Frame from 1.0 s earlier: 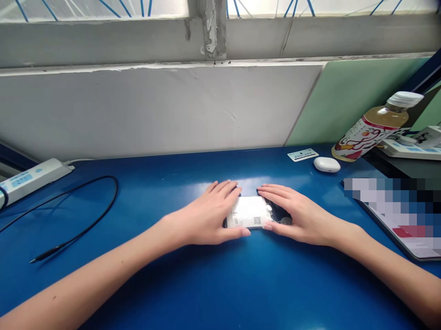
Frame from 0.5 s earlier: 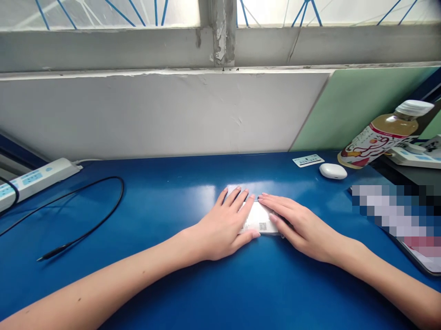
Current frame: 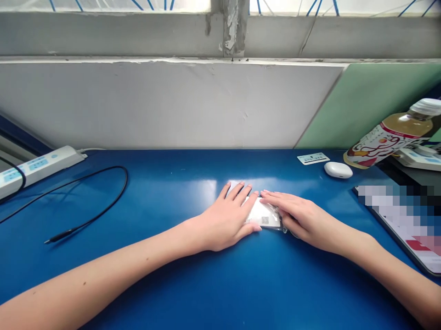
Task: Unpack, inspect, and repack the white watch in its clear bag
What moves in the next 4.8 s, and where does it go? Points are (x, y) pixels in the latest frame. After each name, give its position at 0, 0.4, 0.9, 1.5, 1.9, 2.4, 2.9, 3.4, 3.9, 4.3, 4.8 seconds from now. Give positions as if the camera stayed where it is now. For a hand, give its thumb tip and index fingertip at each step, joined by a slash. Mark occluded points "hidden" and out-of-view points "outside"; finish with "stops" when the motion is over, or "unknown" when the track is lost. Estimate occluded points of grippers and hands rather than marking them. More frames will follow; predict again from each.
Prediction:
clear plastic bag with white card and round tag: (261, 214) (262, 213) (262, 212) (256, 210) stops
white wristwatch: hidden hidden hidden hidden (274, 206) (277, 208) (275, 209) (278, 207) (283, 203) (280, 202) (310, 167)
left hand: (261, 229)/(258, 195) (262, 228)/(259, 196) (262, 228)/(258, 196) (255, 225)/(256, 197) (260, 222)/(258, 197) (257, 221)/(255, 200) stops
right hand: (281, 214)/(260, 200) (280, 215)/(261, 203) (288, 213)/(262, 201) (282, 210)/(269, 207) (274, 214)/(269, 201) (284, 213)/(277, 208) (276, 219)/(268, 205) (275, 212)/(272, 201) (288, 210)/(280, 196) (282, 208)/(271, 199) (320, 172)/(307, 161)

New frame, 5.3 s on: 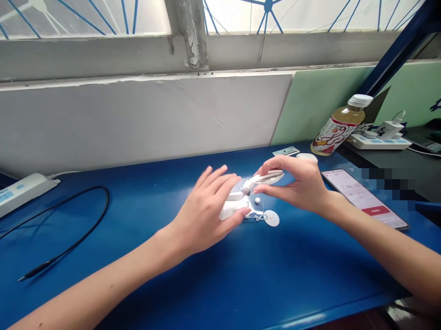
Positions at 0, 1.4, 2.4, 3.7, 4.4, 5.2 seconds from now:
white wristwatch: (258, 180) (224, 173) (229, 168) (223, 178) (253, 196) (257, 195)
left hand: (244, 205)/(243, 182) (234, 184)/(249, 203) (230, 185)/(249, 194) (235, 183)/(243, 194) (248, 208)/(250, 196) (240, 216)/(240, 193)
right hand: (252, 186)/(262, 177) (222, 148)/(199, 161) (225, 143)/(209, 142) (211, 151)/(197, 166) (261, 194)/(253, 182) (259, 188)/(255, 192)

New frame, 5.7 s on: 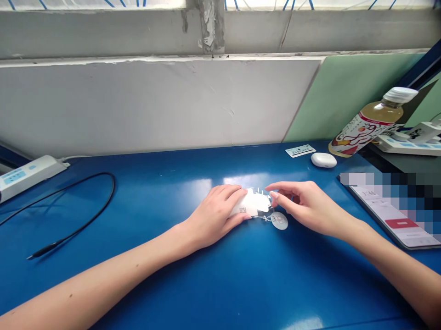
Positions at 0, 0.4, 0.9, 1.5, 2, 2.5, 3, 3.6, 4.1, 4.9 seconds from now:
white wristwatch: (260, 202) (254, 201) (249, 204) hidden hidden hidden hidden hidden hidden hidden
right hand: (271, 195)/(264, 193) (270, 199)/(261, 192) (267, 214)/(251, 187) (268, 207)/(255, 195) (263, 214)/(250, 201) (260, 214)/(247, 202) (254, 222)/(245, 208) (261, 215)/(248, 216) (262, 215)/(248, 221) (270, 198)/(251, 189)

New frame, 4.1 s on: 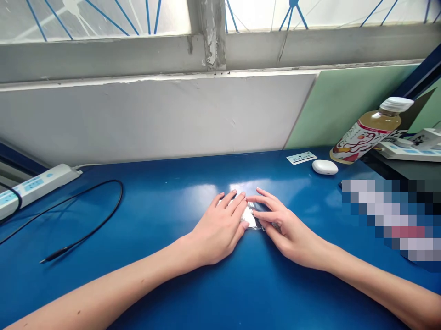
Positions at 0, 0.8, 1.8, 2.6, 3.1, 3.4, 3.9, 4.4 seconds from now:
clear plastic bag with white card and round tag: (247, 214) (246, 212) (261, 216) (264, 219) (258, 220) (257, 215) stops
left hand: (249, 223)/(249, 203) (253, 228)/(249, 199) (244, 216)/(245, 209) (229, 203)/(233, 210) (229, 209)/(238, 206) (246, 229)/(249, 196) (248, 229)/(245, 195) (253, 240)/(243, 192)
right hand: (263, 223)/(250, 228) (271, 205)/(252, 196) (268, 193)/(265, 195) (272, 211)/(262, 200) (264, 233)/(249, 203) (267, 230)/(254, 193) (266, 231)/(256, 192) (271, 234)/(258, 189)

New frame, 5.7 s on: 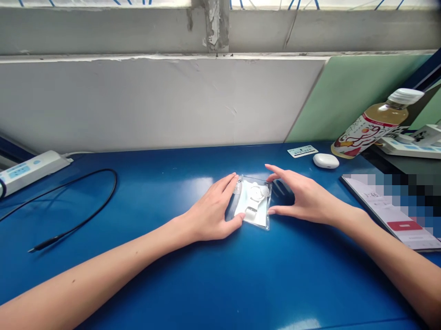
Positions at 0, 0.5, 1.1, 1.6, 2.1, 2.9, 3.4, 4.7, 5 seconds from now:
left hand: (243, 215)/(239, 178) (237, 196)/(241, 185) (244, 223)/(243, 186) (244, 215)/(241, 186) (240, 216)/(239, 174) (240, 219)/(239, 188) (241, 220)/(242, 191) (235, 214)/(240, 187) (241, 212)/(240, 187)
right hand: (269, 209)/(264, 166) (267, 213)/(258, 182) (269, 218)/(256, 185) (272, 225)/(256, 186) (268, 186)/(263, 182) (265, 220)/(257, 183) (260, 211)/(252, 188) (270, 199)/(258, 196) (266, 205)/(256, 192)

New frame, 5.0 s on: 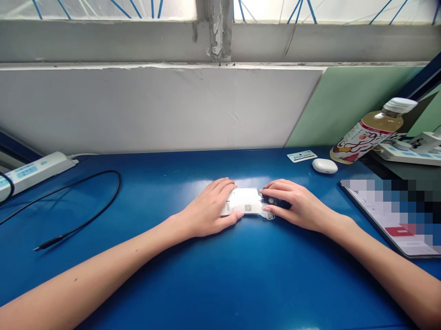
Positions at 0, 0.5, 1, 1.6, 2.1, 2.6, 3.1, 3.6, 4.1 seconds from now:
white wristwatch: hidden hidden (264, 202) (267, 200) (274, 202) (273, 184) (289, 162) (273, 176) (275, 199)
left hand: (241, 215)/(240, 190) (241, 213)/(240, 193) (240, 215)/(240, 194) (240, 212)/(239, 193) (239, 214)/(239, 194) (240, 214)/(238, 193) (242, 216)/(238, 190) (236, 193)/(234, 168) (255, 216)/(250, 224)
right hand: (265, 208)/(256, 195) (263, 208)/(255, 198) (263, 208)/(256, 199) (276, 207)/(269, 197) (271, 210)/(266, 201) (281, 186)/(269, 180) (298, 166)/(289, 156) (284, 181)/(273, 170) (262, 193)/(266, 194)

